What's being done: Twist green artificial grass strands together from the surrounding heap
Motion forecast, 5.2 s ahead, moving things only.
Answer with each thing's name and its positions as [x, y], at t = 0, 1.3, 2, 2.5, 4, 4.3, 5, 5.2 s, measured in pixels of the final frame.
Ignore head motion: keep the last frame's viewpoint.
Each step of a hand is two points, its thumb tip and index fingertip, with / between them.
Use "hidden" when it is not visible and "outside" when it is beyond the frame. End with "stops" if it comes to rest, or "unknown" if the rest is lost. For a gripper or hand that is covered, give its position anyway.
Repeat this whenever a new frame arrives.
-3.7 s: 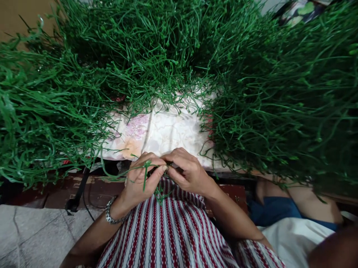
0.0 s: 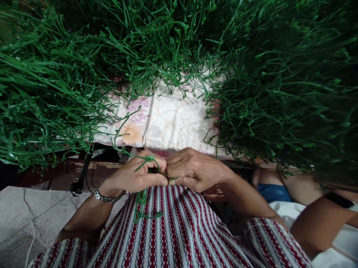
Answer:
green artificial grass sprig bunch: [150, 182] [152, 170] [156, 175] [228, 184] [173, 126] [164, 131] [164, 134] [166, 135]
left hand: [170, 176]/[158, 182] [163, 158]/[164, 159] [167, 161]/[171, 164] unknown
right hand: [172, 181]/[184, 185] [171, 159]/[172, 162] [165, 170]/[173, 171] [202, 181]/[209, 188] [185, 136]/[179, 131] [178, 143]/[171, 139] [171, 149]/[166, 142] [169, 149]/[164, 145]

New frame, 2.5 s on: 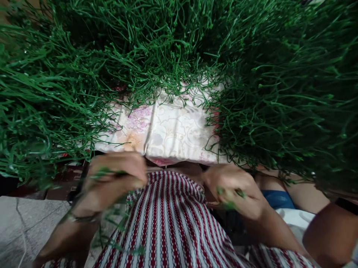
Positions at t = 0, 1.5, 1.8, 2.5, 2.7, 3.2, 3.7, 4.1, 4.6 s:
green artificial grass sprig bunch: [230, 197] [174, 136] [166, 141] [166, 144] [167, 144] [163, 150] [160, 148] [163, 153] [159, 155]
right hand: [205, 194]/[212, 200] [186, 146]/[180, 141] [179, 153]/[172, 149] [172, 158]/[167, 152] [171, 159]/[165, 155] [167, 162]/[173, 169] [169, 168]/[170, 172] [167, 170]/[168, 176] [164, 179]/[170, 182]

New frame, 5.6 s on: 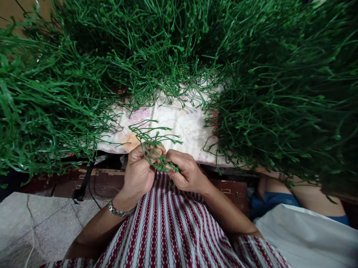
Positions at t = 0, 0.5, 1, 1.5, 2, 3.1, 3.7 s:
green artificial grass sprig bunch: [158, 150] [160, 150] [163, 153] [161, 152] [172, 164] [187, 154] [185, 160]
left hand: [164, 151]/[160, 156] [165, 152]/[160, 152] [167, 157]/[161, 157] [162, 156]/[162, 157] [171, 168]/[170, 176] [169, 161]/[176, 163] [170, 163]/[176, 165]
right hand: [165, 166]/[171, 172] [160, 172]/[161, 163] [167, 166]/[164, 158] [167, 168]/[166, 169] [173, 175]/[168, 179] [173, 173]/[185, 132] [178, 172]/[177, 147]

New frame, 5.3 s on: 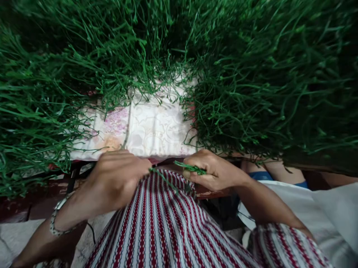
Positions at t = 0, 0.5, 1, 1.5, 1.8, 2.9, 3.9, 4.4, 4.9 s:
green artificial grass sprig bunch: [191, 168] [193, 146] hidden hidden hidden hidden hidden hidden hidden
single thin green stem: [159, 175] [142, 147] [142, 147] [143, 150] [136, 149] hidden hidden hidden hidden
green artificial grass sprig bunch: hidden hidden hidden hidden hidden hidden hidden outside [159, 131]
left hand: [134, 168]/[141, 170] [141, 148]/[143, 152] [143, 152]/[143, 150] [145, 154]/[148, 151] [142, 150]/[145, 148] unknown
right hand: [187, 171]/[198, 176] [181, 147]/[182, 157] unknown

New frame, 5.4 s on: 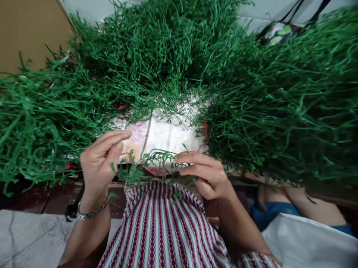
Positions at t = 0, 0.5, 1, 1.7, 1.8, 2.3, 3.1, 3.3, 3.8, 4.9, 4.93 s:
green artificial grass sprig bunch: [157, 167] [163, 172] [162, 171] [160, 175] [159, 177] [158, 178] [165, 180] [163, 191] [165, 188] [167, 173] [166, 172]
left hand: [126, 144]/[136, 135] [162, 159]/[162, 163] [159, 164]/[164, 163] [163, 166]/[165, 168] [163, 166]/[165, 168] [165, 164]/[165, 167] [162, 176]/[158, 184] [157, 186]/[151, 199] [159, 181]/[158, 190] [165, 175]/[160, 185] [165, 174]/[161, 184]
right hand: [196, 174]/[179, 176] [191, 166]/[178, 164] [176, 166]/[173, 164] [166, 170]/[165, 165] [167, 169]/[166, 166] [164, 172]/[160, 155] [166, 180]/[168, 184] [167, 193]/[172, 197] [169, 189]/[164, 183] [168, 172]/[167, 171] [168, 171]/[167, 171]

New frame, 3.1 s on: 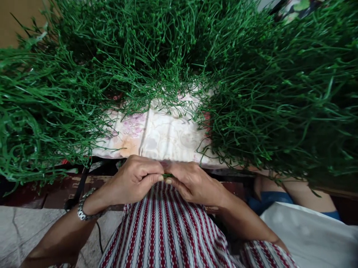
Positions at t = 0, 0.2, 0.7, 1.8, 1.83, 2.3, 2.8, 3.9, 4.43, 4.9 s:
green artificial grass sprig bunch: [166, 177] [165, 189] [167, 186] [168, 169] [168, 168] [170, 174] [146, 180] [171, 188] [164, 171] [167, 175]
left hand: [163, 173]/[159, 182] [158, 185]/[152, 198] [160, 178]/[159, 187] [166, 171]/[161, 182] [166, 171]/[162, 181] [166, 165]/[164, 175] [148, 173]/[144, 185] [160, 179]/[150, 193] [163, 163]/[159, 173] [160, 163]/[156, 172]
right hand: [167, 178]/[170, 181] [169, 191]/[175, 195] [171, 187]/[165, 180] [169, 168]/[169, 168] [169, 168]/[168, 167] [171, 163]/[167, 161] [195, 174]/[196, 179] [175, 182]/[175, 191] [173, 156]/[167, 159] [165, 169]/[165, 173]

